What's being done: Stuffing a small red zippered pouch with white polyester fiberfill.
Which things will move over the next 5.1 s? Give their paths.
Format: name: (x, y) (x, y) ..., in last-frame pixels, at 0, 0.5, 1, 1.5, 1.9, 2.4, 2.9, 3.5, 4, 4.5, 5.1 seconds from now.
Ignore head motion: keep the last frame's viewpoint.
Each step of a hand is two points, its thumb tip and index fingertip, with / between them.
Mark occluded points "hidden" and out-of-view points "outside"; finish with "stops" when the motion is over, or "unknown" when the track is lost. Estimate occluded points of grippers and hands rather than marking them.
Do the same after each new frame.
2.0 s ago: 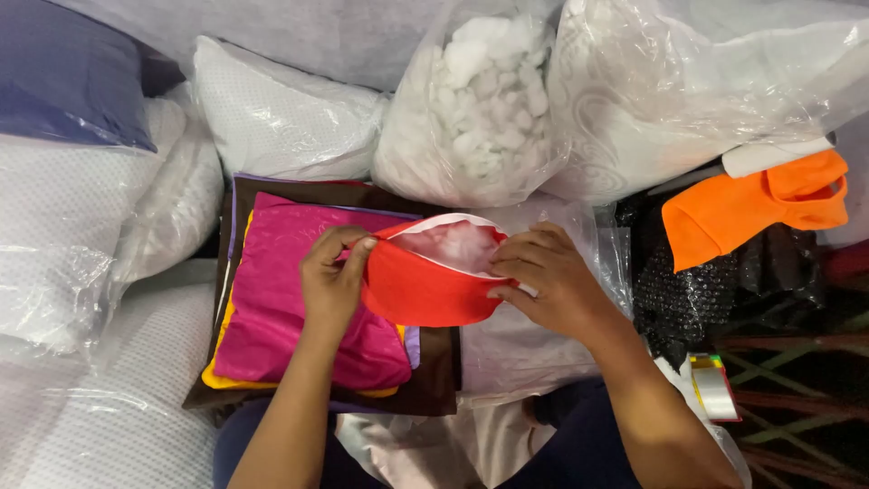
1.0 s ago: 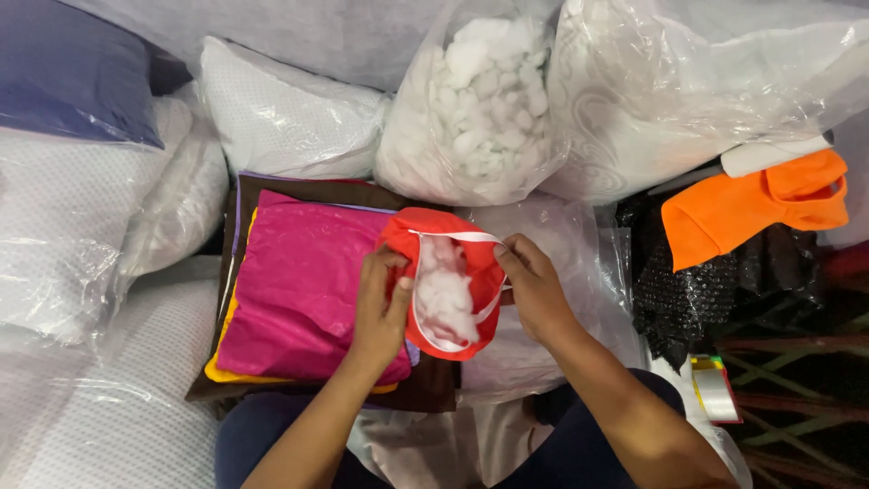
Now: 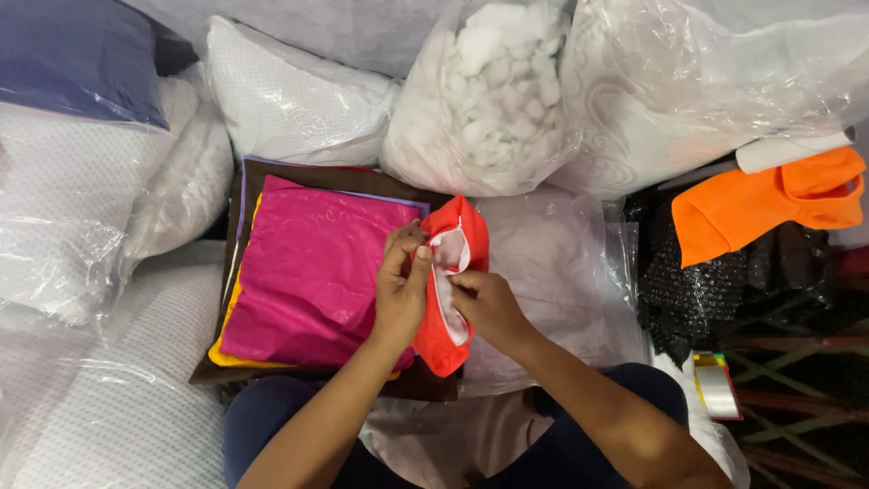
red zippered pouch: (448, 285) (445, 268) (445, 263) (435, 267) (439, 261) (439, 259) (453, 259) (454, 266) (464, 270) stops
left hand: (422, 245)/(427, 253) (418, 238)/(425, 244) (378, 227)/(390, 230) (380, 222)/(392, 228) (384, 226)/(396, 229) (383, 228)/(397, 215) (464, 308)/(426, 271) (410, 258)/(403, 237) (426, 276)/(411, 264) (393, 257)/(377, 245) (415, 270)/(423, 261)
right hand: (454, 287)/(449, 287) (483, 265)/(477, 271) (514, 249)/(508, 260) (486, 294)/(487, 254) (415, 326)/(417, 286) (425, 318)/(436, 302) (482, 230)/(491, 218) (511, 239)/(507, 207) (533, 212)/(529, 213) (540, 209)/(539, 208) (521, 228)/(523, 233)

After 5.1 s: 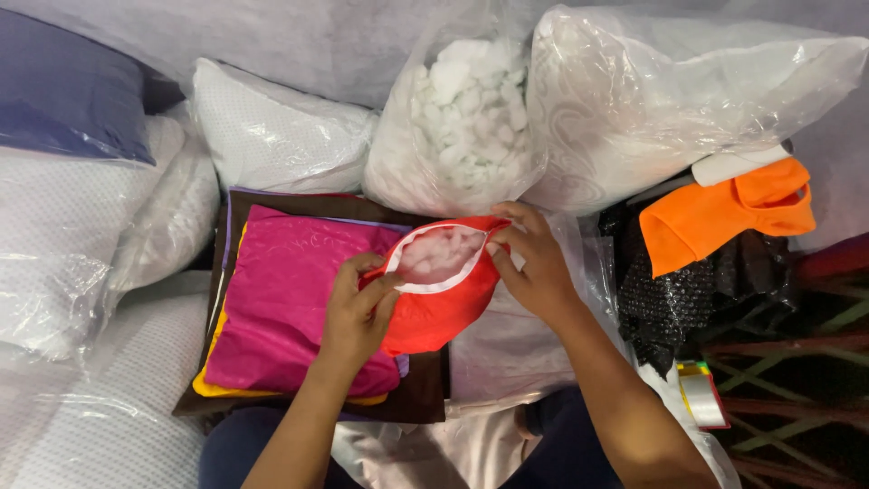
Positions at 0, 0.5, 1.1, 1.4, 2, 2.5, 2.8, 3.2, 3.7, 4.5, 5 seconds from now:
white fiberfill clump: hidden hidden hidden hidden (469, 57) (477, 59) (450, 221) (433, 257) (448, 246) hidden hidden
left hand: (394, 288)/(400, 279) (411, 296)/(412, 288) (425, 304)/(419, 295) (427, 306)/(421, 297) (423, 303)/(428, 296) (420, 304)/(423, 297) (423, 304)/(417, 295) (425, 307)/(419, 297) (426, 317)/(421, 286) (402, 273)/(402, 261) (405, 275)/(410, 263)
right hand: (492, 243)/(494, 247) (457, 167)/(456, 137) (515, 91)/(523, 82) (469, 168)/(459, 160) (458, 94)/(454, 74) (500, 85)/(503, 63) (496, 216)/(477, 181) (453, 283)/(435, 258) (460, 300)/(464, 283) (434, 318)/(422, 274) (426, 318)/(419, 289)

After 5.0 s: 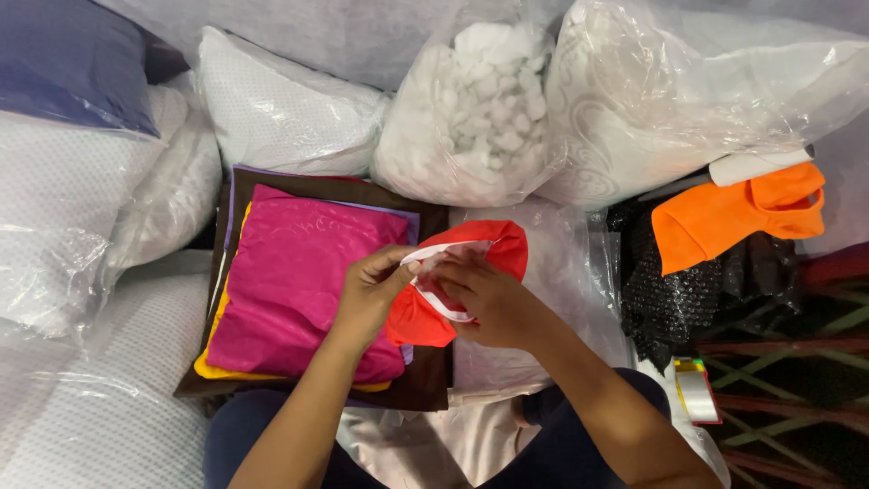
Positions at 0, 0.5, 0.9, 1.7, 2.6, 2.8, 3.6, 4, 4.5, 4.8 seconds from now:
red zippered pouch: (452, 281) (451, 281) (455, 284) (475, 299) (434, 302) (425, 291) (453, 265) (471, 274) (460, 286) (460, 277)
left hand: (421, 266)/(427, 254) (408, 259)/(414, 248) (418, 270)/(425, 258) (406, 373)/(430, 331) (375, 227)/(382, 232) (355, 226)/(366, 230) (418, 251)/(428, 218) (419, 248)/(433, 242) (395, 247)/(412, 239) (402, 242)/(416, 234)
right hand: (440, 310)/(434, 280) (500, 278)/(504, 266) (494, 253)/(517, 210) (517, 241)/(533, 226) (459, 371)/(452, 306) (449, 339)/(457, 323) (452, 297)/(445, 268) (442, 306)/(430, 285) (520, 111)/(513, 90) (495, 58)/(501, 30)

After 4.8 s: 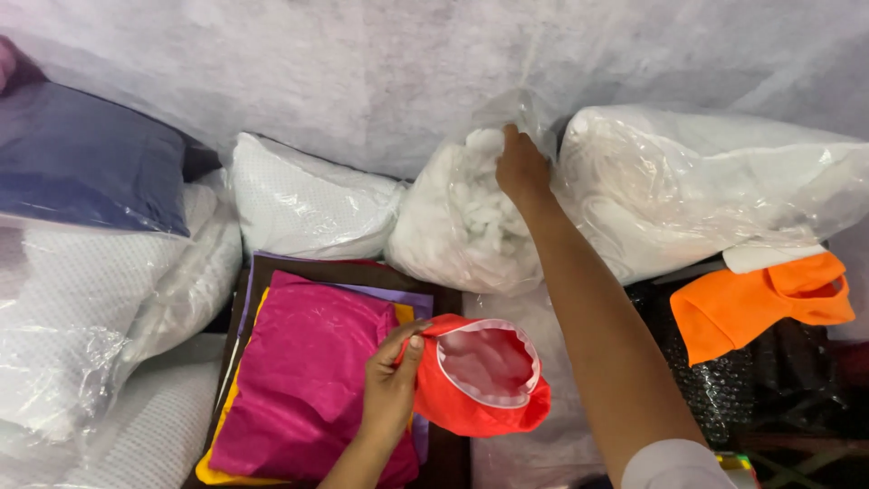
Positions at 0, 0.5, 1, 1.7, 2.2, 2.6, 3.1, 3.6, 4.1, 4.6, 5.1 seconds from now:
red zippered pouch: (478, 375) (476, 380) (471, 375) (462, 373) (459, 366) (461, 366) (462, 363) (462, 364) (463, 365) (457, 365) (453, 372)
white fiberfill clump: (489, 140) (510, 143) (576, 290) (453, 352) (459, 341) (457, 339) (454, 360) hidden hidden hidden hidden
left hand: (418, 338)/(431, 328) (400, 337)/(419, 326) (398, 323)/(410, 310) (404, 322)/(425, 310) (423, 351)/(431, 323) (413, 331)/(417, 327) (410, 330)/(408, 318) (423, 334)/(417, 304) (445, 377)/(418, 306) (427, 340)/(414, 319) (431, 342)/(412, 325)
right hand: (504, 154)/(507, 130) (542, 136)/(542, 142) (643, 275)/(632, 252) (473, 365)/(459, 347) (497, 371)/(468, 354) (488, 374)/(452, 355) (470, 373)/(435, 344) (462, 368)/(433, 343) (454, 357)/(444, 333) (456, 384)/(455, 347) (457, 395)/(452, 372)

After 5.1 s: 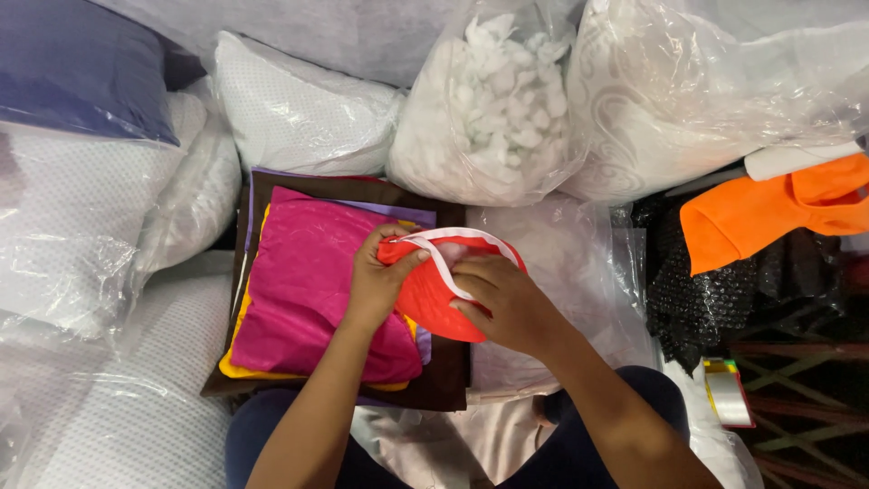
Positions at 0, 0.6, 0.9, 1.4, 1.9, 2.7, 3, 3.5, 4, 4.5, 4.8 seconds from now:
red zippered pouch: (451, 280) (445, 280) (448, 280) (454, 285) (445, 276) (456, 268) (464, 255) (492, 284) (466, 284) (466, 271) (467, 271)
left hand: (429, 253)/(411, 236) (427, 257)/(408, 236) (428, 276)/(403, 219) (433, 268)/(420, 249) (410, 251)/(389, 247) (409, 262)/(398, 264) (434, 278)/(409, 274) (496, 390)/(467, 358) (426, 258)/(417, 226) (423, 249)/(427, 219) (408, 237)/(427, 219)
right hand: (454, 300)/(450, 279) (455, 306)/(460, 263) (448, 305)/(445, 275) (448, 311)/(440, 292) (479, 291)/(493, 289) (516, 258)/(523, 257) (535, 244)/(538, 243) (551, 248)/(548, 238) (501, 253)/(497, 217) (477, 330)/(504, 270) (485, 312)/(505, 288)

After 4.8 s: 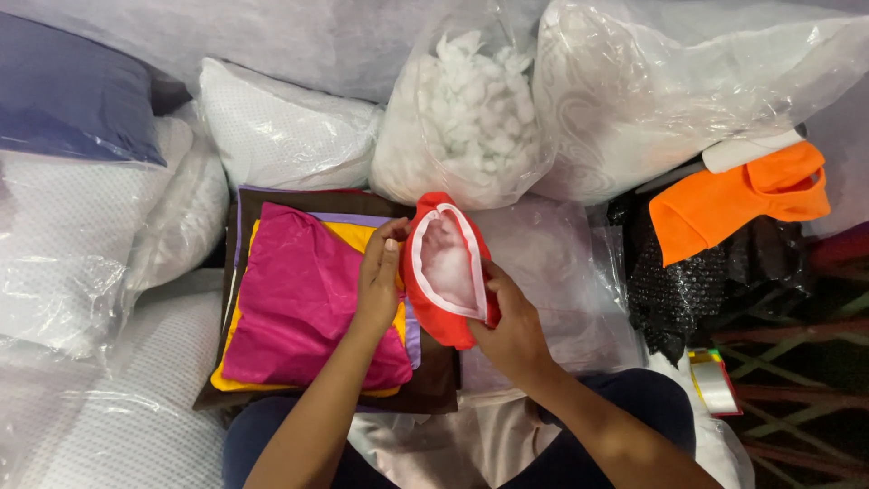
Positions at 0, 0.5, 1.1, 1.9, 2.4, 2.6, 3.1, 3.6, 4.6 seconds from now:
red zippered pouch: (447, 270) (445, 288) (445, 269) (448, 263) (460, 266) stops
left hand: (388, 241)/(406, 223) (384, 238)/(393, 230) (381, 261)/(382, 246) (381, 251)/(382, 249) (392, 252)/(391, 249) stops
right hand: (466, 309)/(483, 285) (486, 302)/(501, 304) (500, 286)/(495, 244) (511, 279)/(499, 231) (519, 159)/(512, 142) (465, 165)/(469, 127) (498, 111)/(493, 98) (483, 127)/(486, 95) (480, 49)/(479, 57)

